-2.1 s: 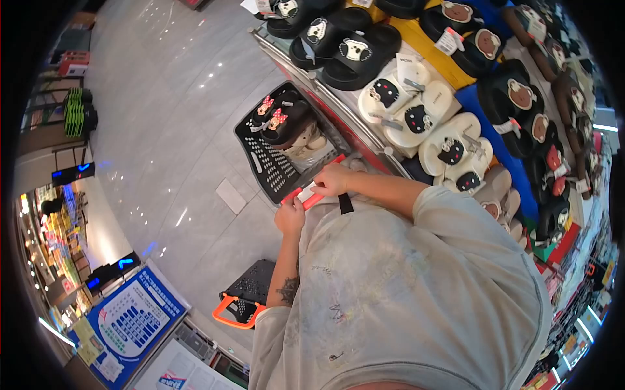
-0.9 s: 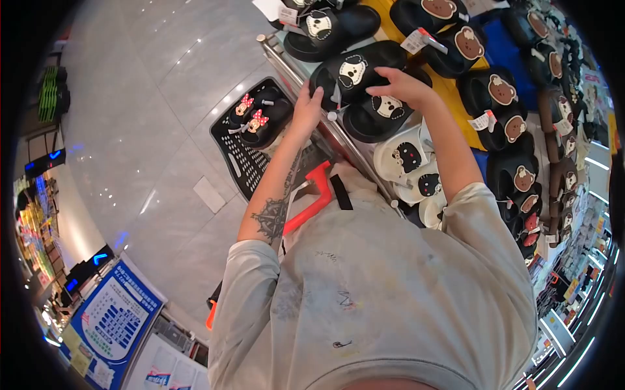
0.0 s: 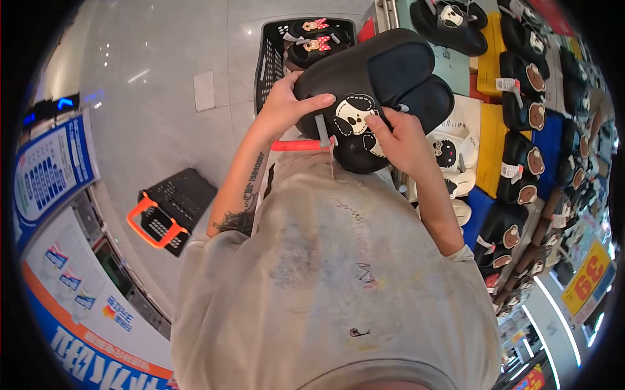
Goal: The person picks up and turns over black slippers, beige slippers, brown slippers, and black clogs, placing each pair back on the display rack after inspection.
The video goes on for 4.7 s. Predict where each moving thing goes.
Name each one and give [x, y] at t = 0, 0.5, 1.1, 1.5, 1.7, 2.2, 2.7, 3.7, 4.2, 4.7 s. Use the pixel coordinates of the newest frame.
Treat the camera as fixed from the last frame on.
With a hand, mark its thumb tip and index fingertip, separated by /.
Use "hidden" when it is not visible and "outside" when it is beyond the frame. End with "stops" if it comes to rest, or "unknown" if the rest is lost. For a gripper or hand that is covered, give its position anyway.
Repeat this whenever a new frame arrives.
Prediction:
pair of black slippers with white dog faces: [371, 97] [356, 104] [349, 100] [325, 87] [331, 91] [345, 98] [341, 95] [336, 93] [342, 89] [336, 81]
left hand: [330, 95]/[317, 78] [330, 104]/[320, 76] [289, 80]/[293, 74] [319, 131]/[294, 99] [321, 132]/[300, 104] [318, 124]/[302, 102] [316, 133]/[296, 106] [333, 132]/[296, 100] [330, 133]/[304, 102] [312, 139]/[296, 106]
right hand: [368, 116]/[376, 130] [348, 133]/[351, 124] [356, 93]/[350, 99] [359, 86]/[345, 76] [361, 95]/[346, 82] [376, 106]/[365, 98] [369, 98]/[359, 97] [379, 88]/[362, 88] [390, 88]/[375, 87] [364, 107]/[352, 101]

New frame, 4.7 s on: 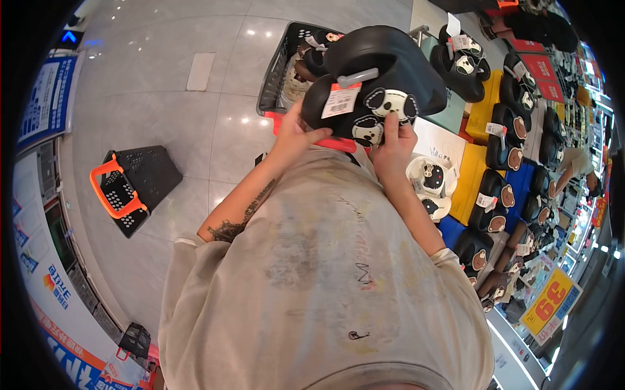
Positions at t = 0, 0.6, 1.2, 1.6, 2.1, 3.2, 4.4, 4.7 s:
pair of black slippers with white dog faces: [371, 86] [375, 92] [363, 107] [372, 86] [366, 101] [386, 98] [391, 110] [391, 125]
left hand: [330, 132]/[324, 97] [285, 92]/[321, 88] [286, 96]/[321, 98] [296, 97]/[323, 102] [322, 105]/[320, 79] [377, 125]/[371, 63] [344, 116]/[331, 71] [319, 76]/[344, 83]
right hand: [392, 114]/[380, 107] [359, 139]/[367, 131] [343, 156]/[339, 136] [338, 130]/[352, 130] [393, 83]/[383, 87] [420, 84]/[394, 77] [407, 113]/[398, 95] [403, 115]/[385, 109]

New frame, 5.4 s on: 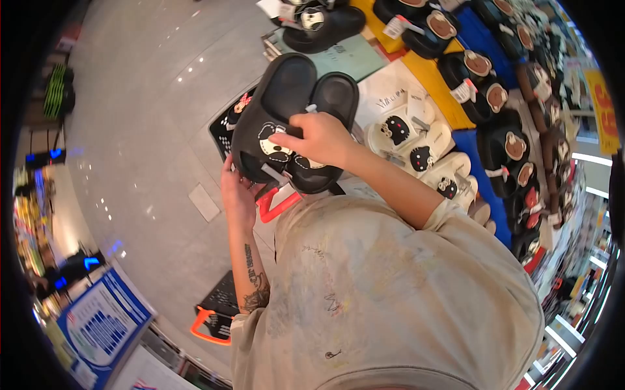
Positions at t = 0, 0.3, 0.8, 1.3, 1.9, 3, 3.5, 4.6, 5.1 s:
black wheeled shopping basket with red handle: [227, 132] [227, 132] [227, 132] [227, 132] [227, 132] [242, 194] [253, 204] [261, 207] [265, 207]
pair of black slippers with white dog faces: [295, 122] [313, 100] [346, 87] [353, 88] [356, 82] [364, 72] stops
left hand: [227, 165]/[234, 154] [274, 103]/[256, 94] [319, 71]/[308, 73] [314, 76]/[303, 80] [302, 111]/[295, 103] [269, 246]/[262, 242] [251, 258]/[248, 257] [212, 191]/[212, 189] [236, 177]/[235, 175]
right hand: [275, 141]/[304, 141] [311, 114]/[328, 90] [354, 82]/[365, 59] [363, 85]/[369, 67] [362, 86]/[374, 70] [279, 231]/[293, 232] [270, 253]/[280, 256] [210, 215]/[209, 220] [219, 198]/[215, 202]

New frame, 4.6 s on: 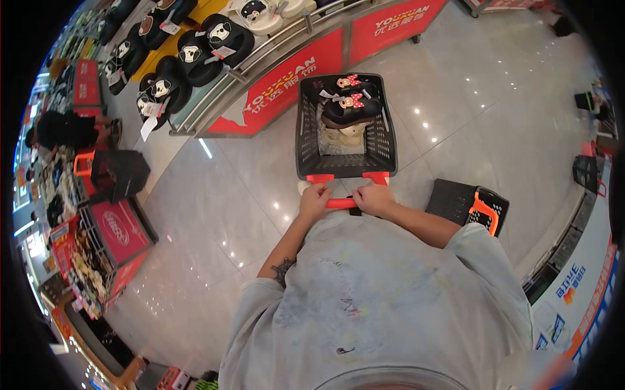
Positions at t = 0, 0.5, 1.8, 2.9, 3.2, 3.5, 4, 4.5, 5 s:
black wheeled shopping basket with red handle: [345, 127] [347, 120] [353, 61] [395, 28] [385, 14] [368, 5] stops
left hand: [329, 191]/[327, 192] [315, 160]/[314, 163] [327, 105]/[327, 108] [359, 21]/[360, 22] outside outside outside outside outside
right hand: [353, 194]/[361, 199] [334, 177]/[340, 185] [342, 117]/[345, 122] [394, 88]/[393, 90] [397, 76]/[399, 83] [370, 45]/[374, 52] [364, 31]/[365, 36] outside outside

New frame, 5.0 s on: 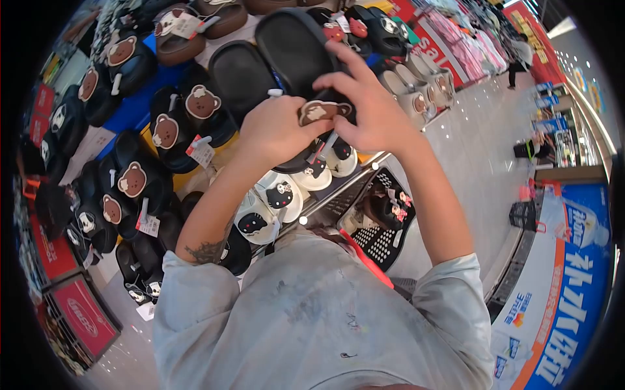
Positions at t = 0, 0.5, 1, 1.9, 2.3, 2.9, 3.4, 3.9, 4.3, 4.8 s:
pair of black slippers with brown bear faces: [278, 83] [334, 142] [342, 154] [372, 148] [367, 154] [371, 162] [390, 188] [396, 195] [402, 208] [392, 203]
left hand: [330, 125]/[309, 121] [356, 186]/[350, 186] [364, 195]/[360, 197] [335, 147]/[363, 143] [331, 158]/[357, 155] [335, 164]/[359, 161] [354, 170]/[375, 170] [363, 177]/[383, 182] [369, 178]/[388, 188] [364, 178]/[380, 182]
right hand: [341, 119]/[327, 86] [374, 156]/[394, 123] [381, 161]/[401, 136] [394, 192]/[421, 157] [389, 199]/[414, 168] [392, 206]/[417, 176] [432, 216]/[435, 192] [420, 249]/[427, 245] [429, 244]/[457, 209] [402, 261]/[437, 218]

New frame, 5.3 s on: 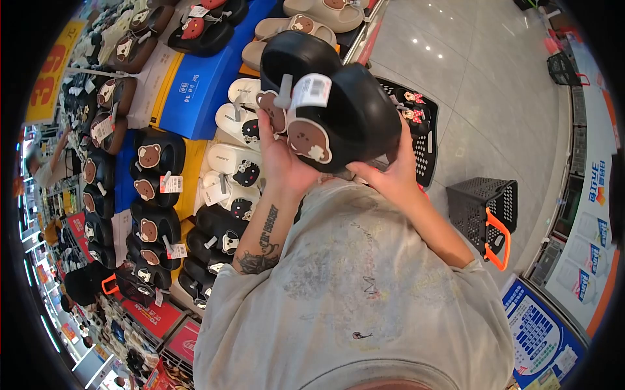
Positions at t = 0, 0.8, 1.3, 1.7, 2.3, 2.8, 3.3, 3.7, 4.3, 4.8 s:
pair of black slippers with brown bear faces: [327, 105] [347, 95] [324, 108] [329, 127] [312, 122] [318, 122] [325, 128] [320, 110] [298, 148] [261, 137]
left hand: [260, 112]/[300, 100] [288, 93]/[312, 84] [372, 155]/[359, 150] [361, 177]/[346, 170] [367, 164]/[346, 167] [342, 160]/[334, 160] [345, 137]/[341, 134] [290, 116]/[309, 110] [348, 158]/[339, 147] [306, 150]/[293, 128]
right hand: [349, 170]/[385, 108] [423, 136]/[434, 103] [408, 119]/[414, 86] [399, 121]/[380, 111] [389, 124]/[389, 99] [374, 125]/[380, 94] [378, 106]/[390, 79] [356, 153]/[376, 111] [378, 135]/[356, 119] [294, 131]/[289, 109]

